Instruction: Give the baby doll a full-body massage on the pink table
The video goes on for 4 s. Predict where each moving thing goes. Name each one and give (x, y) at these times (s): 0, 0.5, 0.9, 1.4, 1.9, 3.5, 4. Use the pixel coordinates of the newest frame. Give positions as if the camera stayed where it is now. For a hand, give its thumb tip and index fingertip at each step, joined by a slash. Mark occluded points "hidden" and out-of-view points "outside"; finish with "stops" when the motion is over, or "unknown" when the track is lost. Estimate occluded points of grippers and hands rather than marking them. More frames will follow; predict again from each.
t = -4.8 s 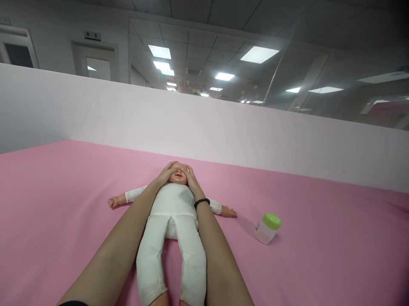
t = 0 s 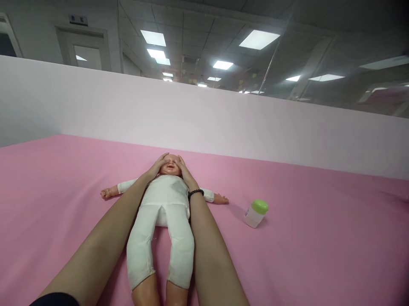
left hand: (170, 159)/(169, 153) (170, 172)/(167, 153) stops

